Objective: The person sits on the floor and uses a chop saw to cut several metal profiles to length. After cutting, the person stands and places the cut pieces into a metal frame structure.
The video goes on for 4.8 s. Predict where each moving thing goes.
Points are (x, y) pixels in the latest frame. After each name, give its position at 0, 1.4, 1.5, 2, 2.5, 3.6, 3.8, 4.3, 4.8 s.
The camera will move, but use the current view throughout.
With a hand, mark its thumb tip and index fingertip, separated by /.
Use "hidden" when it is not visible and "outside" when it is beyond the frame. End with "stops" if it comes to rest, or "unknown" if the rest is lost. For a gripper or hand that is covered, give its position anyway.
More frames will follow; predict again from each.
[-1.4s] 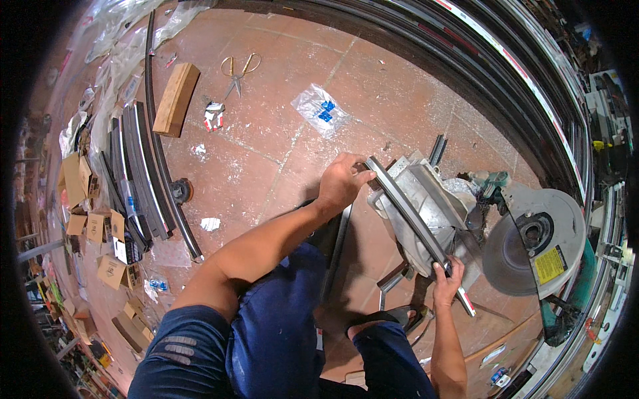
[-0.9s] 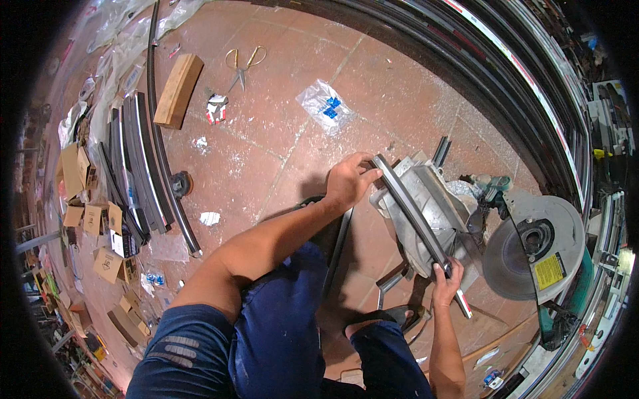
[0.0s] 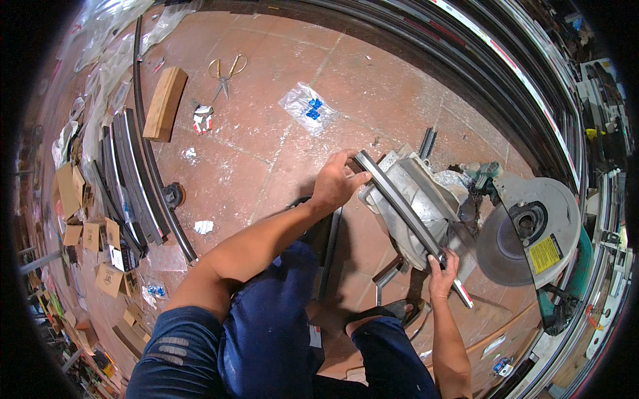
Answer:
long metal profile with white and red film: (416, 227) (417, 237) (420, 239) (426, 244) stops
left hand: (367, 175)/(356, 157) (411, 243)/(419, 235) (412, 243)/(421, 235) (415, 243)/(421, 233) stops
right hand: (431, 259)/(443, 250) (422, 257)/(435, 249) (426, 259)/(442, 251) (367, 293)/(374, 289) (365, 292)/(367, 288) (370, 295)/(372, 290) (370, 294)/(371, 290) (369, 295)/(372, 291) (366, 290)/(374, 287)

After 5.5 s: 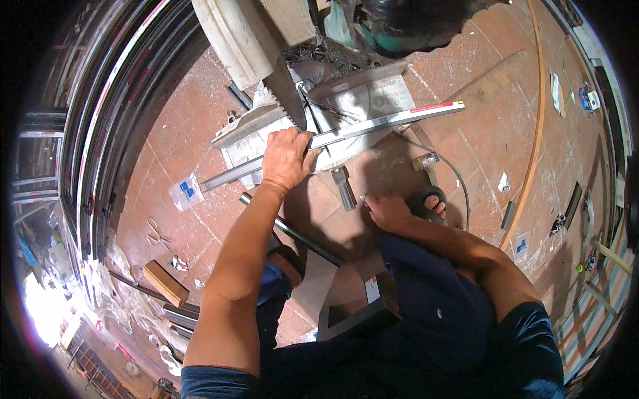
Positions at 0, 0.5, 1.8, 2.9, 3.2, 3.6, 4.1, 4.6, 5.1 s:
small flat metal marking blade: (365, 200) (372, 200) (377, 181) (346, 140) (345, 140) (344, 141) (349, 149) (344, 141) (344, 141)
right hand: (370, 212)/(372, 202) (375, 198)/(380, 190) (390, 183)/(387, 174) (355, 157)/(355, 136) (356, 158)/(353, 136) (353, 159)/(351, 137) (357, 162)/(355, 149) (355, 154)/(353, 138) (352, 153)/(352, 143)

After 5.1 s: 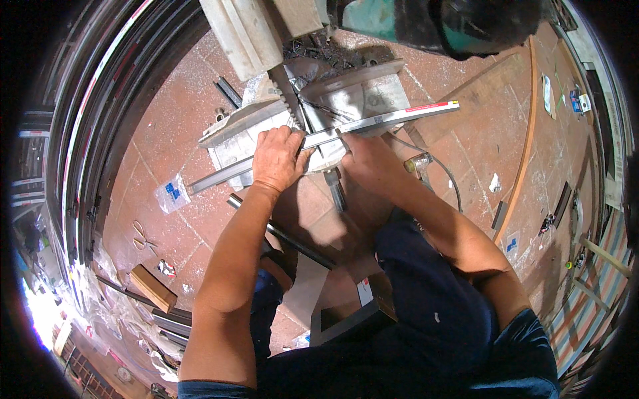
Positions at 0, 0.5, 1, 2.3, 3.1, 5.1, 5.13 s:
short dark grey metal profile: (261, 160) (259, 161) (236, 177) (266, 227) (381, 155) (270, 233) (272, 232)
small flat metal marking blade: (343, 142) (363, 182) (373, 188) (358, 196) stops
left hand: (309, 152)/(302, 137) (310, 152)/(301, 137) (294, 175)/(290, 155) (291, 222)/(288, 198) (298, 209)/(285, 176) (230, 212)/(223, 211) (228, 210)/(220, 209)
right hand: (346, 153)/(345, 142) (371, 186)/(371, 182) (376, 195)/(381, 186) (344, 200)/(341, 205) (453, 117)/(450, 117) (373, 213)/(378, 212) (376, 198)/(381, 200)

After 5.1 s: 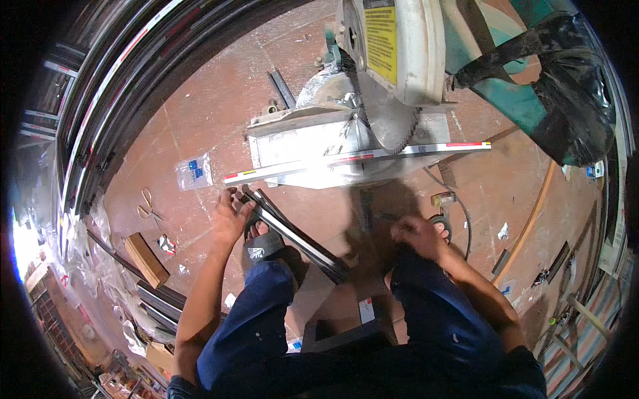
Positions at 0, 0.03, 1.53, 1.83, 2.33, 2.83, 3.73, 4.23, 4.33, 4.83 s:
long metal profile with white and red film: (354, 157) (354, 157) (338, 117) (342, 113) (359, 120) (354, 120) (346, 120) stops
chop saw head with green handle: (391, 55) (391, 55) (391, 55) (379, 37) (390, 39) (396, 29) (391, 104) stops
left hand: (253, 201)/(246, 198) (252, 199)/(243, 195) (267, 142)/(242, 130) (289, 155)/(283, 141) (321, 133)/(315, 127) (318, 136)/(311, 129) (317, 135)/(311, 123) stops
right hand: (394, 235)/(397, 235) (400, 222)/(402, 224) unknown

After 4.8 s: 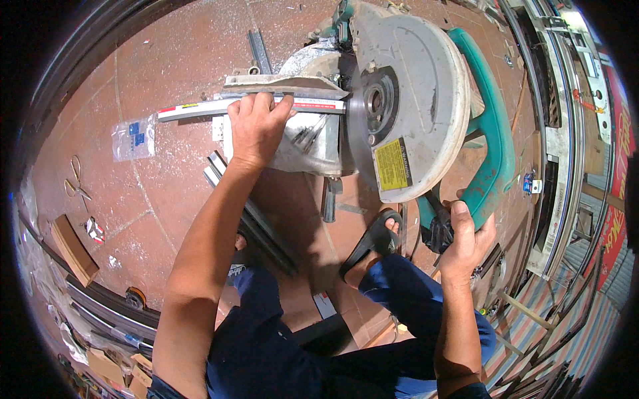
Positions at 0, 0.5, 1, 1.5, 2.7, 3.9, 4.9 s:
chop saw head with green handle: (401, 105) (402, 106) (401, 107) (401, 107) (447, 72) (405, 106) (403, 104)
right hand: (461, 201)/(462, 190) (460, 203)/(461, 192) (458, 204)/(459, 193) (457, 203)/(459, 193) (575, 134)/(559, 133) (468, 203)/(472, 182) (466, 199)/(469, 185)

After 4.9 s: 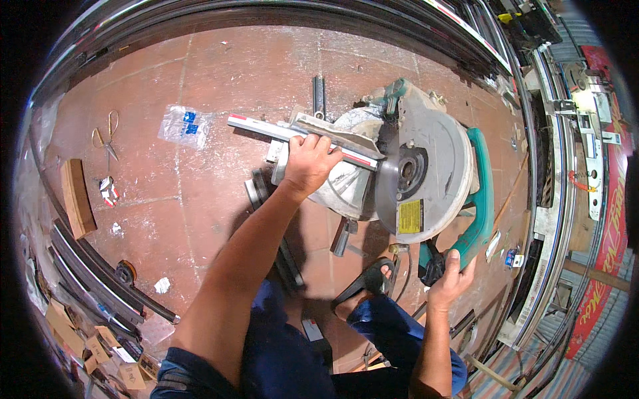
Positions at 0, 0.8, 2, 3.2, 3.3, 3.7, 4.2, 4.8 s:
long metal profile with white and red film: (349, 157) (351, 157) (350, 156) (349, 155) (351, 156) (349, 155) (357, 158) (311, 162)
chop saw head with green handle: (423, 175) (458, 157) (437, 170) (412, 176) (411, 172) (407, 172) (470, 133) (481, 124)
left hand: (332, 158)/(338, 154) (334, 157)/(334, 149) (331, 159)/(333, 148) (334, 161)/(339, 156) (337, 160)/(342, 157) (339, 159)/(344, 155) (336, 159)/(335, 153) (257, 179)/(246, 164)
right hand: (456, 250)/(460, 242) (534, 211)/(524, 204) (486, 241)/(485, 231) (433, 251)/(447, 243) (432, 249)/(444, 245) (419, 247)/(427, 240) (563, 221)/(550, 198) (565, 201)/(551, 173)

